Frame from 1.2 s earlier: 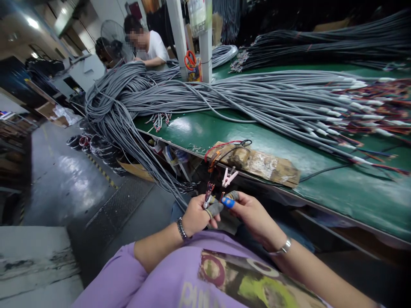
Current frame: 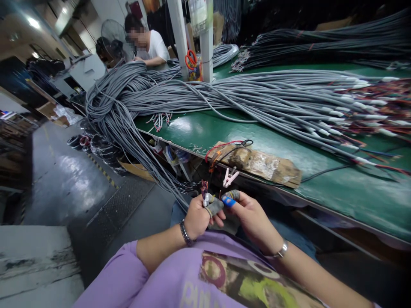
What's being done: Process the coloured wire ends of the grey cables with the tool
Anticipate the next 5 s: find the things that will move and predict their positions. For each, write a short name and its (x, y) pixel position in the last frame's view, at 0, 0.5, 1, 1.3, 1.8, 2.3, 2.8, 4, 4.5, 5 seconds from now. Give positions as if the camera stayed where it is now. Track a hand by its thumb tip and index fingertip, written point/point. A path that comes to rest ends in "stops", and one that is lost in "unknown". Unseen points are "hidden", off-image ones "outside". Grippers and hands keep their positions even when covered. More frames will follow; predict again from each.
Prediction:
bunch of grey cables with coloured wire ends: (206, 198) (197, 196) (206, 201) (202, 199) (203, 200) (206, 201) (199, 198) (207, 202) (201, 199) (202, 201)
left hand: (224, 202)/(220, 211) (216, 196)/(214, 203) (224, 206)/(219, 217) (219, 202)/(217, 213) (221, 204)/(218, 216) (225, 206)/(218, 215) (216, 199)/(214, 209) (227, 210)/(220, 217) (220, 204)/(215, 214) (221, 205)/(217, 216)
right hand: (222, 197)/(226, 204) (222, 203)/(227, 209) (220, 202)/(219, 204) (220, 200)/(222, 204) (219, 199)/(218, 200) (220, 199)/(222, 204) (221, 197)/(224, 205) (221, 203)/(224, 206) (222, 203)/(224, 208) (217, 201)/(219, 206)

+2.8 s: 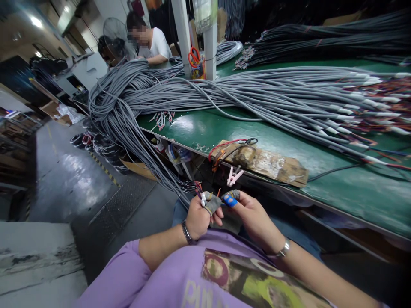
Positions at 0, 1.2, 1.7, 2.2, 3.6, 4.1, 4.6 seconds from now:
bunch of grey cables with coloured wire ends: (202, 197) (211, 201) (205, 198) (206, 200) (209, 191) (213, 186) (209, 192)
left hand: (220, 198)/(218, 208) (231, 209)/(223, 216) (224, 203)/(219, 213) (225, 204)/(220, 215) (230, 195)/(226, 205) (234, 192)/(229, 201) (230, 195)/(225, 205)
right hand: (225, 196)/(228, 204) (226, 202)/(228, 205) (226, 202)/(228, 207) (222, 200)/(223, 205) (243, 169)/(229, 179) (242, 166)/(229, 182) (241, 167)/(231, 177)

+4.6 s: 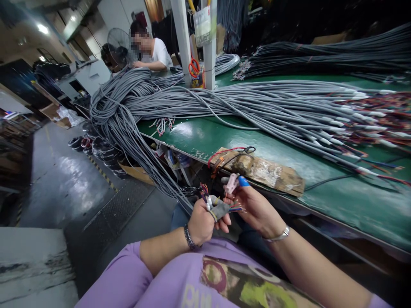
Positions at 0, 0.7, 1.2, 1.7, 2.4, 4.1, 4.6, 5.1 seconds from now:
bunch of grey cables with coloured wire ends: (208, 200) (207, 196) (202, 200) (205, 195) (204, 199) (212, 196) (206, 201) (212, 209)
left hand: (229, 204)/(224, 213) (228, 196)/(225, 207) (223, 200)/(221, 209) (226, 195)/(225, 207) (224, 201)/(222, 211) (232, 198)/(226, 208) (222, 201)/(219, 210) (232, 213)/(226, 220)
right hand: (240, 175)/(230, 185) (240, 174)/(226, 184) (240, 177)/(230, 183) (244, 178)/(221, 184) (246, 177)/(228, 185) (241, 176)/(228, 186) (238, 198)/(230, 208) (225, 208)/(227, 211)

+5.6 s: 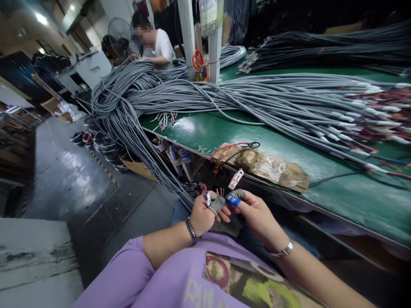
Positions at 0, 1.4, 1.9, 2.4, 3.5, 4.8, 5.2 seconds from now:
bunch of grey cables with coloured wire ends: (207, 198) (209, 190) (211, 188) (211, 188) (212, 189) (209, 191) (207, 197)
left hand: (225, 197)/(223, 206) (231, 192)/(228, 203) (234, 191)/(229, 200) (234, 192)/(228, 201) (234, 190)/(228, 200) (229, 190)/(226, 200) (226, 197)/(223, 207)
right hand: (228, 197)/(232, 203) (243, 174)/(236, 186) unknown

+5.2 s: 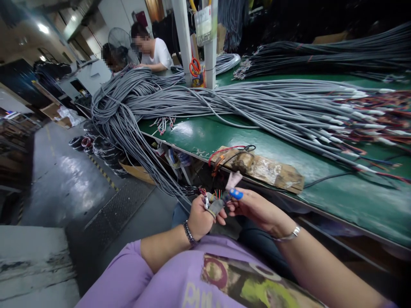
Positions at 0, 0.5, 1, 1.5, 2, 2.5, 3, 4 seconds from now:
bunch of grey cables with coloured wire ends: (205, 199) (209, 200) (210, 200) (198, 194) (208, 200) (199, 197) (207, 201) (203, 199)
left hand: (224, 199)/(222, 210) (228, 204)/(222, 215) (229, 204)/(223, 214) (217, 193)/(217, 206) (226, 203)/(223, 213) (218, 196)/(217, 205) (227, 204)/(223, 213) (221, 201)/(218, 210)
right hand: (231, 191)/(229, 201) (232, 195)/(229, 203) (225, 200)/(227, 204) (242, 191)/(235, 201) (225, 200)/(228, 206) (225, 201)/(227, 207) (220, 199)/(223, 204) (224, 196)/(227, 201)

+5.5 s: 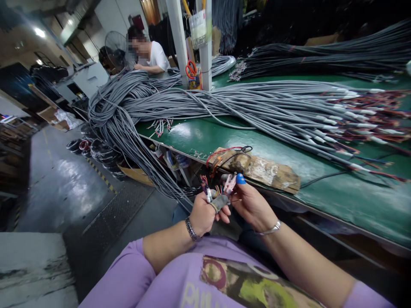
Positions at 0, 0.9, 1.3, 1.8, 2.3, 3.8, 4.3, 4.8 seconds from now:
bunch of grey cables with coloured wire ends: (207, 192) (205, 198) (207, 202) (205, 201) (206, 203) (207, 195) (202, 197) (202, 193)
left hand: (229, 196)/(225, 205) (224, 200)/(221, 211) (227, 205)/(221, 216) (224, 205)/(219, 215) (224, 205)/(220, 216) (227, 195)/(223, 205) (220, 195)/(219, 206) (221, 191)/(220, 202)

